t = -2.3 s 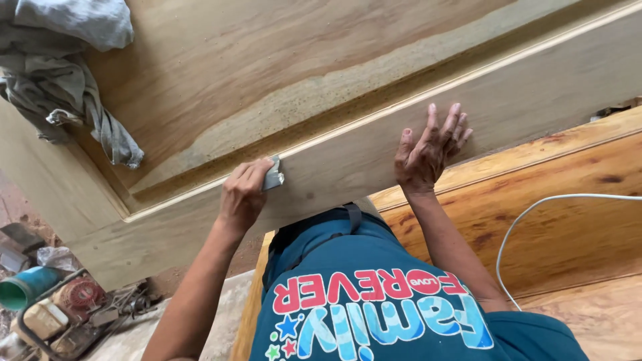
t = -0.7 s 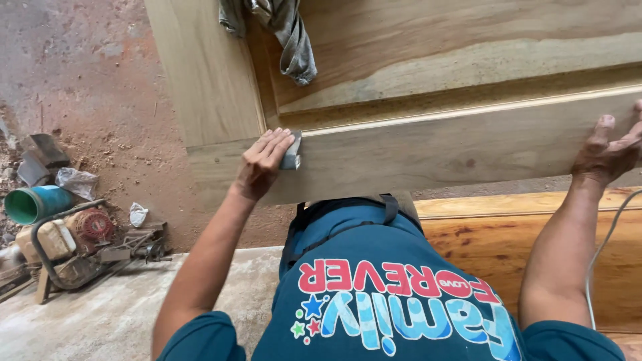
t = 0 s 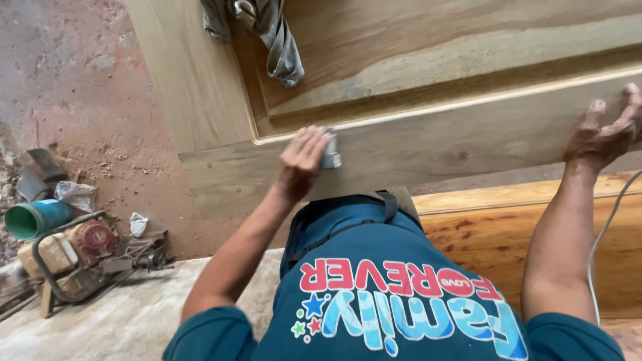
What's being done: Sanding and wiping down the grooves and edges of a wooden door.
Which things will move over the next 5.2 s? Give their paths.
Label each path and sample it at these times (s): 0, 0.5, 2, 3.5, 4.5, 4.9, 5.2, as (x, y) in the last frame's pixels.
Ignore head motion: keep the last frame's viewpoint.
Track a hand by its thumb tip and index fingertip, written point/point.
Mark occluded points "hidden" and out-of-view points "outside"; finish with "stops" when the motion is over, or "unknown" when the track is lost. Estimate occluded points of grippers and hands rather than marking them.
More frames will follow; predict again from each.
folded grey sandpaper: (329, 150) (349, 143) (471, 93) (299, 137) outside (578, 71) (498, 93)
left hand: (322, 146)/(323, 131) (345, 133)/(346, 125) (455, 94)/(452, 95) (296, 133)/(305, 128) outside (566, 80)/(584, 59) (491, 97)/(516, 88)
right hand: (601, 106)/(628, 86) (599, 105)/(625, 84) (594, 104)/(621, 85) (602, 102)/(626, 84) (612, 114)/outside outside outside

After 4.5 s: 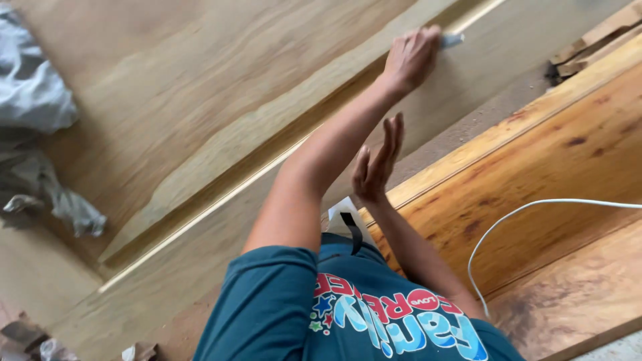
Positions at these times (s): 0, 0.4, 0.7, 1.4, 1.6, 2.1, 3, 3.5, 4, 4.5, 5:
folded grey sandpaper: (450, 40) (347, 107) (274, 166) outside (427, 45) (213, 215) outside outside outside (492, 45) (256, 205)
left hand: (430, 46)/(431, 45) (342, 118)/(345, 97) (273, 169)/(286, 156) outside (425, 55)/(421, 52) (212, 220)/(221, 205) outside outside outside (473, 47)/(489, 30) (256, 207)/(261, 192)
right hand: (366, 145)/(387, 118) (503, 76)/(530, 65) (512, 59)/(547, 48) (516, 47)/(548, 39) (514, 55)/(548, 42) (511, 37)/(533, 19) outside outside outside outside (513, 12)/outside

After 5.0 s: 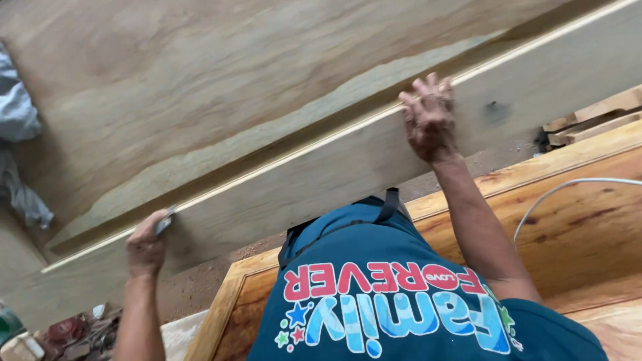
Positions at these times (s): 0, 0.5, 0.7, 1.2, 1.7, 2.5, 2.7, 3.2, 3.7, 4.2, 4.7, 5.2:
folded grey sandpaper: (164, 222) (321, 152) (211, 194) (276, 171) (150, 212) (250, 182) (253, 184) (342, 144) (379, 127) (466, 92) (380, 124) (495, 76)
left hand: (165, 223)/(170, 212) (302, 155)/(305, 153) (208, 198)/(212, 188) (260, 175)/(265, 170) (148, 217)/(158, 207) (241, 180)/(247, 177) (240, 182)/(251, 174) (333, 140)/(338, 139) (365, 130)/(383, 119) (458, 83)/(460, 79) (377, 128)/(386, 111) (487, 71)/(492, 63)
right hand: (406, 105)/(406, 92) (369, 121)/(366, 117) (371, 117)/(368, 117) (367, 124)/(364, 121) (369, 119)/(364, 119) (414, 129)/(411, 123) (444, 139)/(444, 128) (485, 121)/(488, 106) (550, 80)/(565, 57) outside outside outside

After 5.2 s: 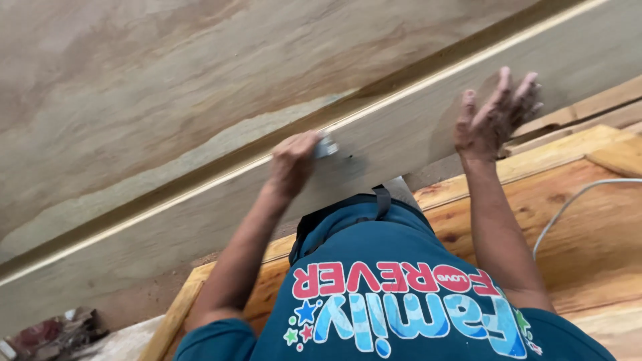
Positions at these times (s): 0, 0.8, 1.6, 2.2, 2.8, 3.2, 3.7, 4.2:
folded grey sandpaper: (324, 146) (346, 139) (296, 163) (328, 139) (349, 140) (391, 121) (352, 135) (320, 147)
left hand: (316, 142)/(320, 135) (335, 140)/(354, 123) (300, 157)/(301, 148) (329, 137)/(328, 123) (339, 133)/(337, 121) (380, 119)/(375, 104) (345, 126)/(342, 126) (318, 141)/(321, 134)
right hand: (474, 89)/(510, 69) (514, 67)/(566, 36) (524, 63)/(559, 37) stops

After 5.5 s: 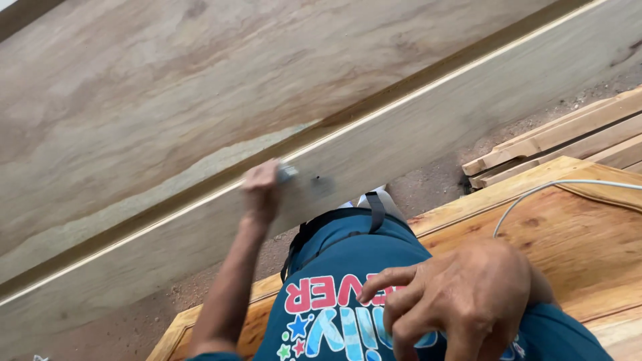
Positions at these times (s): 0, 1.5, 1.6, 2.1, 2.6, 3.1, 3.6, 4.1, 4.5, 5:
folded grey sandpaper: (286, 173) (334, 154) (293, 166) (431, 104) (498, 58) (424, 98) (466, 80) (543, 43) (500, 53) outside
left hand: (283, 162)/(281, 165) (320, 153)/(333, 141) (285, 166)/(300, 153) (423, 101)/(430, 92) (487, 55)/(493, 52) (421, 104)/(427, 86) (453, 84)/(463, 68) (533, 39)/(537, 34) (495, 57)/(504, 47) outside
right hand: (464, 360)/outside (443, 222)/(436, 207) (442, 250)/(429, 227) (636, 61)/outside outside outside outside outside outside outside

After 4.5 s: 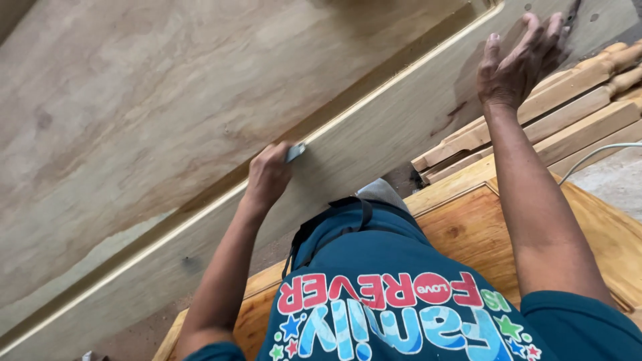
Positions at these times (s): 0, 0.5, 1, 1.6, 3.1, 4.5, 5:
folded grey sandpaper: (295, 151) (420, 82) (446, 59) (450, 60) (436, 44) (386, 83) (306, 145)
left hand: (291, 155)/(298, 145) (403, 81)/(406, 78) (429, 71)/(440, 57) (440, 56)/(448, 48) (426, 52)/(431, 45) (380, 82)/(390, 73) (307, 139)/(312, 134)
right hand: (494, 38)/(524, 17) (500, 36)/(524, 22) (510, 41)/(540, 12) outside outside stops

